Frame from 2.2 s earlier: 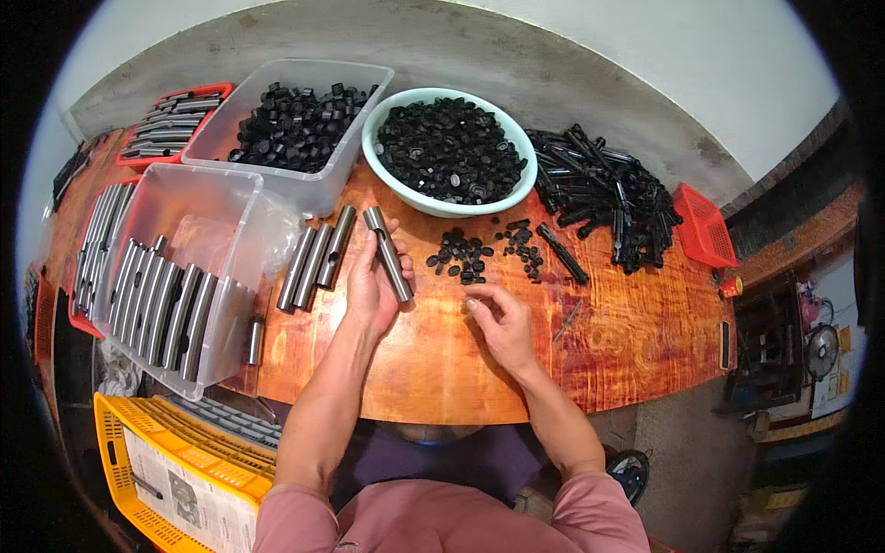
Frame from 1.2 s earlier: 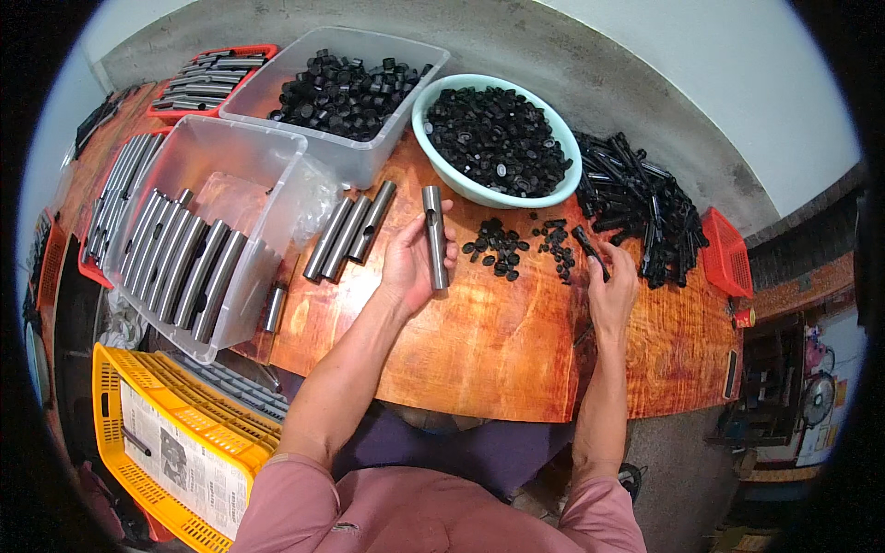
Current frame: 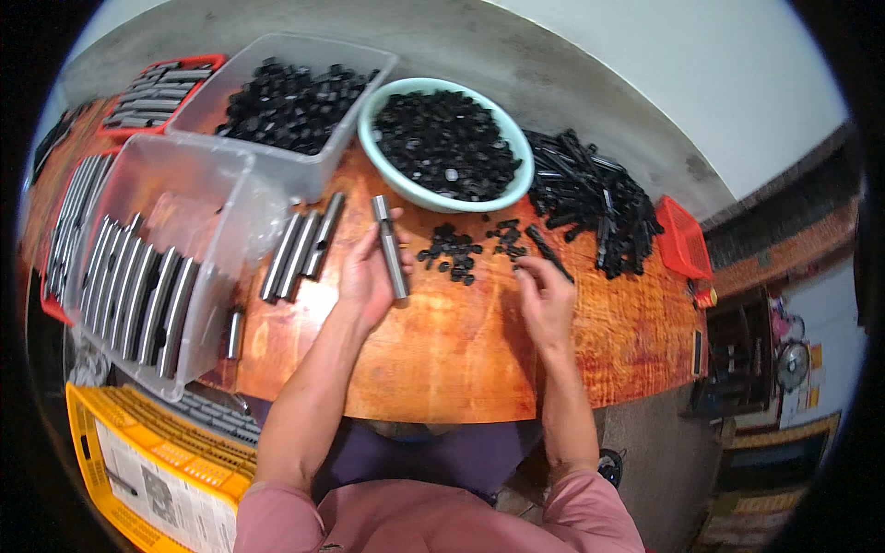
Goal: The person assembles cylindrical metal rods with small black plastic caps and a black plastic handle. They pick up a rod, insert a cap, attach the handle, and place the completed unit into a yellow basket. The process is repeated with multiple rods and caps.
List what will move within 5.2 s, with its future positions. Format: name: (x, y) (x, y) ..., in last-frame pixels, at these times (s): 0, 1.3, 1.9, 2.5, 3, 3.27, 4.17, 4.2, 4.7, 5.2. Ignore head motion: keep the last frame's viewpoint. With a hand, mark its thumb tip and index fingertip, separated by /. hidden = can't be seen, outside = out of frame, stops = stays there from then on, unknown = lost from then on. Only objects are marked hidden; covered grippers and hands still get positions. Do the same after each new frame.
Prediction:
steel tube with oval side hole: (390, 247) (388, 248) (384, 249) (393, 246) hidden hidden (378, 238) (376, 236) (362, 235) (368, 237)
round black plastic cap: hidden hidden hidden hidden hidden hidden (496, 282) (488, 281) (475, 277) (462, 273)
left hand: (373, 222)/(398, 211) (371, 221)/(397, 212) (368, 224)/(391, 212) (375, 225)/(395, 221) (373, 224)/(394, 216) (369, 222)/(391, 212) (359, 215)/(382, 203) (359, 215)/(381, 204) (343, 211)/(366, 201) (352, 212)/(373, 207)
right hand: (522, 272)/(524, 260) (450, 314)/(451, 302) (495, 302)/(496, 290) (325, 106)/(316, 97) (312, 137)/(312, 132) (298, 129)/(295, 123) (489, 288)/(487, 275) (483, 287)/(480, 273) (403, 250)/(391, 238) (461, 282)/(461, 259)

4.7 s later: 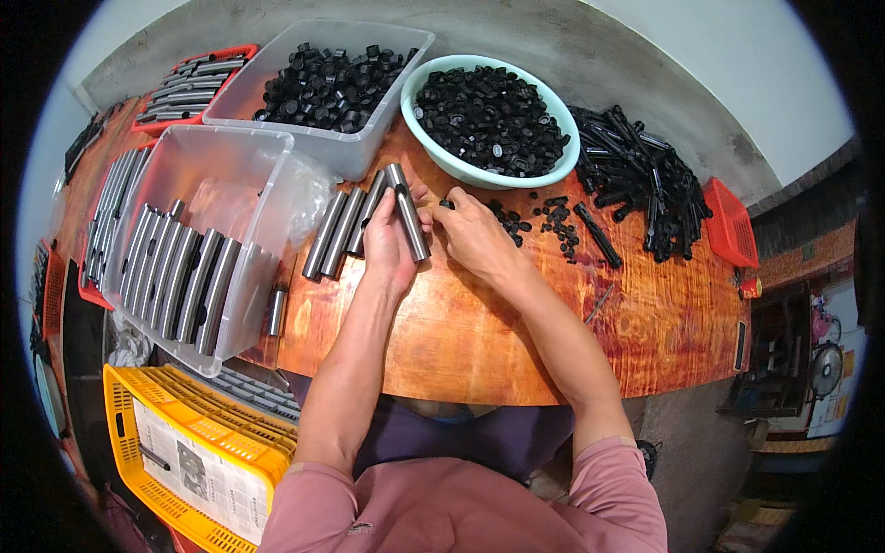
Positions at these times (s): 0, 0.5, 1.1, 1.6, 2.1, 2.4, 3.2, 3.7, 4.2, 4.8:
steel tube with oval side hole: (407, 213) (412, 214) (439, 234) (473, 266) (480, 285) (481, 285) (484, 280) (481, 272) (468, 290) (421, 225)
round black plastic cap: (522, 255) (509, 251) (485, 275) (525, 250) (514, 247) (515, 248) (509, 240) (495, 242) (516, 261) (493, 251)
round black plastic cap: (445, 206) (393, 196) stops
left hand: (386, 189)/(410, 178) (396, 189)/(417, 185) (424, 204)/(457, 195) (469, 239)/(495, 238) (486, 265)/(506, 267) (486, 264)/(508, 265) (485, 257)/(507, 257) (476, 261)/(500, 244) (489, 272)/(501, 273) (407, 195)/(429, 185)
right hand: (448, 227)/(437, 215) (507, 260)/(507, 237) (488, 289)/(495, 261) (530, 260)/(534, 237) (527, 257)/(519, 237) (526, 255)/(519, 237) (521, 260)/(518, 232) (509, 270)/(512, 240) (518, 266)/(512, 250) (454, 277)/(450, 265)

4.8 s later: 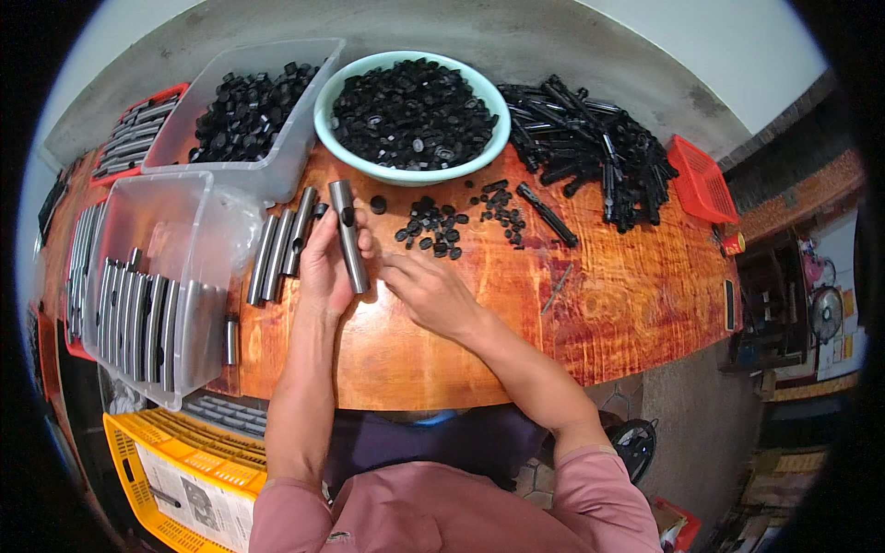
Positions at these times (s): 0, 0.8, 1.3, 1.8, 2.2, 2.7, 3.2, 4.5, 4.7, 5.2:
steel tube with oval side hole: (350, 236) (372, 249) (346, 236) (351, 236) (354, 236) (353, 237) (367, 229) (461, 274) stops
long black plastic insert: (546, 214) (552, 212) (403, 332) (400, 322) (397, 317) (395, 317) (404, 310) (443, 378) (438, 377) (438, 373)
round black plastic cap: (425, 252) (397, 244) stops
left hand: (330, 210)/(352, 195) (358, 217)/(386, 209) (317, 212)/(342, 195) (320, 212)/(343, 196) (323, 212)/(346, 192) (322, 213)/(348, 192) (345, 216)/(378, 203) (451, 335)/(460, 327) (449, 337)/(459, 324) (444, 331)/(455, 320)
right hand: (395, 283)/(388, 272) (554, 226)/(561, 220) (415, 355)/(423, 338) (410, 340)/(418, 325) (406, 331)/(412, 317) (403, 330)/(410, 317) (409, 324)/(418, 311) (460, 285)/(445, 284) (461, 283)/(445, 287) (455, 284)/(439, 282)

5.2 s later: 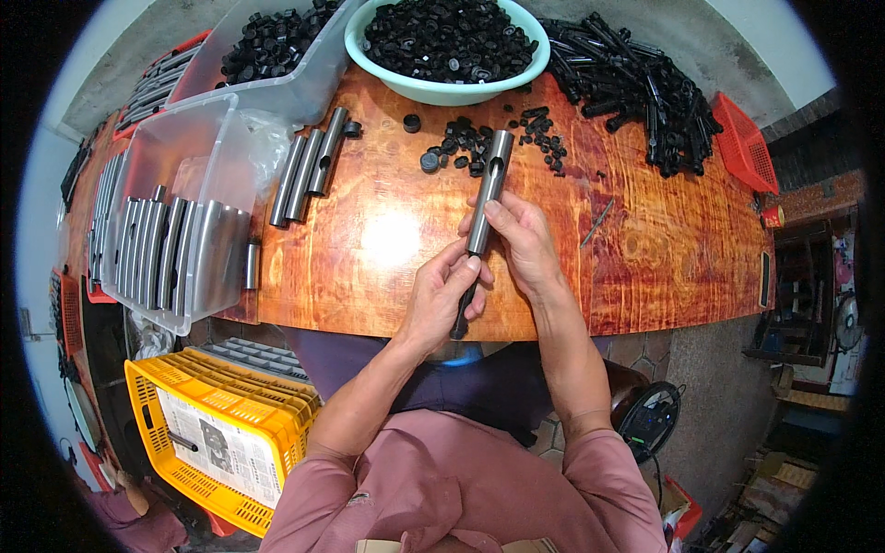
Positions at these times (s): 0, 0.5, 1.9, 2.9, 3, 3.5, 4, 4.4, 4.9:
steel tube with oval side hole: (489, 194) (484, 196) (417, 235) (404, 232) (405, 232) (403, 234) (399, 234) (435, 255) (453, 266)
long black plastic insert: (466, 297) (466, 296) (456, 300) (448, 294) (448, 294) (448, 296) (446, 292) (471, 320) (478, 327)
left hand: (476, 254)/(488, 245) (472, 255)/(486, 257) (373, 178)/(412, 187) (356, 189)/(397, 195) (357, 189)/(397, 195) (356, 191)/(395, 196) (349, 191)/(395, 189) (379, 205)/(432, 209) (416, 213)/(455, 212)
right hand: (489, 203)/(473, 203) (484, 206)/(467, 208) (509, 259)/(489, 241) (456, 289)/(442, 308) (456, 290)/(442, 309) (451, 292)/(440, 311) (449, 298)/(445, 288) (524, 289)/(511, 243) (539, 262)/(498, 235)

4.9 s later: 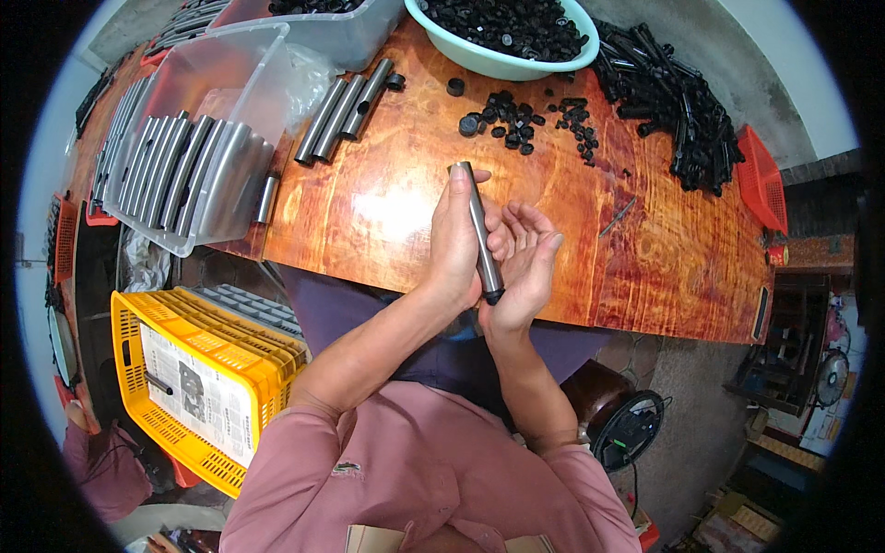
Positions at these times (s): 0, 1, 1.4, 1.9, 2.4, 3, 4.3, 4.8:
steel tube with oval side hole: (477, 228) (471, 203) (469, 214) (458, 218) (467, 228) (472, 234) (477, 236) (470, 234)
long black plastic insert: (492, 294) (494, 269) hidden hidden hidden hidden hidden hidden
thin metal pick tool: (618, 217) (618, 217) (618, 217) (618, 217) (618, 212) (542, 206) (526, 230) (532, 220)
left hand: (451, 168)/(487, 177) (451, 157)/(468, 153) (447, 169)/(486, 165) (452, 183)/(476, 177) (465, 195)/(488, 191) (475, 210)/(492, 199) (474, 207)/(496, 201) (469, 207)/(489, 197)
right hand: (564, 238)/(525, 207) (547, 208)/(518, 197) (459, 280)/(487, 249) (539, 255)/(545, 245) (629, 215)/(627, 211) (537, 217)/(530, 195) (514, 228)/(517, 217) (535, 218)/(524, 215)

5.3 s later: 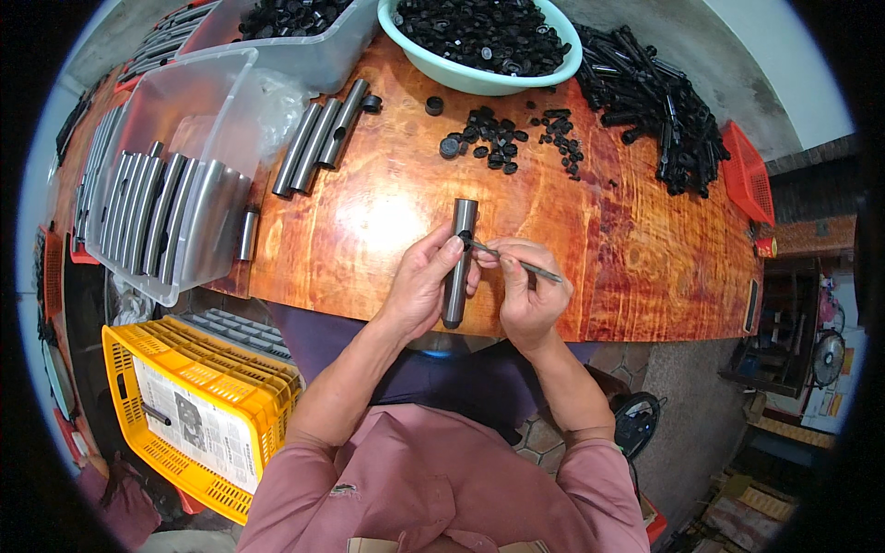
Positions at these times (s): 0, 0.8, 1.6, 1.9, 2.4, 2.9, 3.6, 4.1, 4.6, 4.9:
steel tube with oval side hole: (459, 261) (441, 193) (447, 164) (449, 184) (450, 184) (447, 191) (464, 181) (522, 147) (505, 147) (484, 160)
round black plastic cap: (434, 105) (434, 105) (434, 105) (434, 105) (434, 105) (434, 105) (434, 105) (434, 105) (418, 108) (417, 112)
thin metal pick tool: (516, 263) (577, 216) (596, 214) stops
left hand: (459, 237)/(476, 226) (484, 195)/(452, 207) (448, 148)/(462, 146) (426, 144)/(466, 147) (428, 146)/(471, 144) (421, 145)/(475, 152) (434, 158)/(476, 149) (425, 115)/(419, 90) (416, 107)/(420, 94) (399, 104)/(414, 91)
right hand: (506, 253)/(502, 248) (570, 213)/(569, 210) (595, 198)/(605, 186) (596, 201)/(612, 190) (603, 199)/(607, 200) (570, 206)/(579, 186) (459, 210)/(479, 156) (514, 173)/(536, 139) (501, 178)/(520, 142) (486, 191)/(500, 154)

